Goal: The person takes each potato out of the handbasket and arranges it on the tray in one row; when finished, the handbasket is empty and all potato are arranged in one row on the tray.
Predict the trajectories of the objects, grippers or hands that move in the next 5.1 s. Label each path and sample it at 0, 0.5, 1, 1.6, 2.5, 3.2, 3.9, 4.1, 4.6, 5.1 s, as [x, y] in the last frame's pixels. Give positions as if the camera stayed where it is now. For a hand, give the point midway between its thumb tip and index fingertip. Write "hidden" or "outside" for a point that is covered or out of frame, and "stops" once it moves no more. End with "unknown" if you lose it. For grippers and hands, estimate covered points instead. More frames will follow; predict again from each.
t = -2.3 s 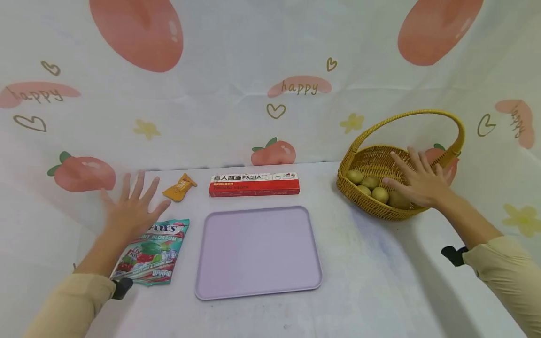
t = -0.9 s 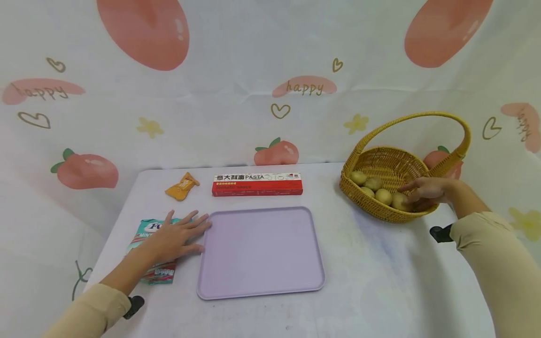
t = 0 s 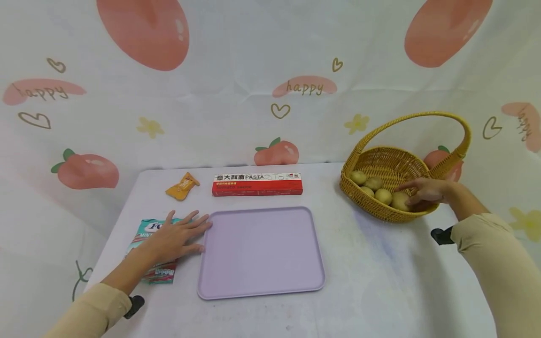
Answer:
large round potato: [402, 201] [401, 200] [403, 198] [375, 191] [268, 207] [228, 222] stops
right hand: [402, 197] [401, 196] [402, 193] [371, 183] [263, 204] [223, 216] [228, 214] [250, 214] [335, 198] [382, 184]

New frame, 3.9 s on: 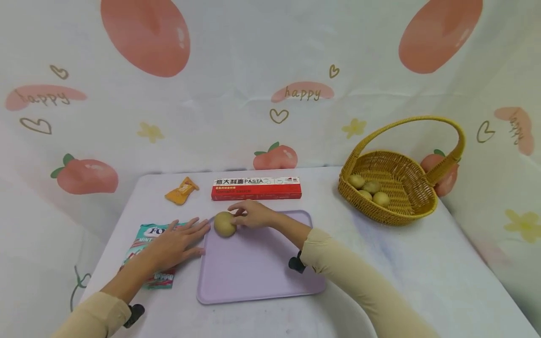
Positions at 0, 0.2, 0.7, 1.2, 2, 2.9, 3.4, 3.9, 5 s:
oval yellow potato: [381, 199] [381, 199] [381, 199] [381, 199] [381, 199] [380, 193] [350, 185] [295, 209] [249, 222]
right hand: [228, 218] [250, 217] [333, 201] [380, 187] [381, 193] [380, 187] [351, 182] [292, 208] [244, 220]

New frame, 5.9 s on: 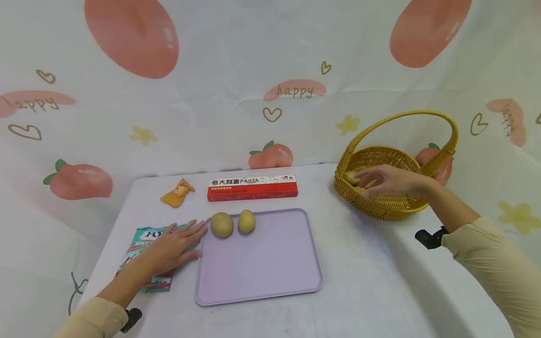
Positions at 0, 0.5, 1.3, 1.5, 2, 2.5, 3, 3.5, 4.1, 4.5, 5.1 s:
oblong brownish potato: [366, 183] [366, 183] [367, 183] [367, 183] [366, 179] [339, 195] [287, 217] [264, 223] stops
right hand: [358, 187] [371, 171] [367, 178] [368, 178] [365, 174] [334, 194] [283, 215] [261, 218] [277, 215] [321, 194] [359, 182]

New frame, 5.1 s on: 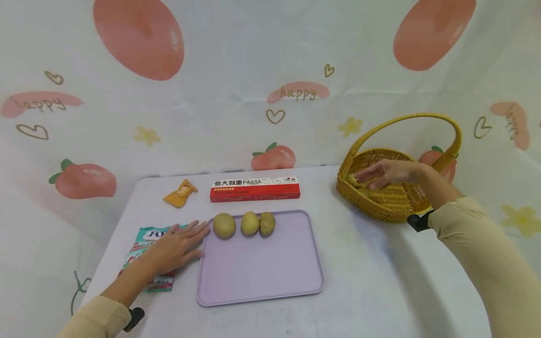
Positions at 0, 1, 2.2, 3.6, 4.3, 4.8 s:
small round yellow potato: hidden [364, 193] [359, 183] [284, 220] stops
right hand: [362, 184] [360, 193] [356, 180] [283, 215] [349, 187] [361, 171]

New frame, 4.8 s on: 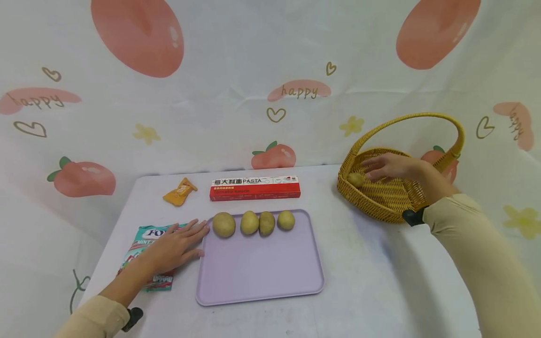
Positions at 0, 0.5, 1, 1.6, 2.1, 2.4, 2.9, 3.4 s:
small round yellow potato: [356, 179] [356, 179] [356, 179] [356, 179] [366, 182] [348, 197] [311, 215] [300, 217]
right hand: [362, 170] [361, 171] [353, 175] [354, 179] [363, 181] [345, 198] [308, 216] [298, 211]

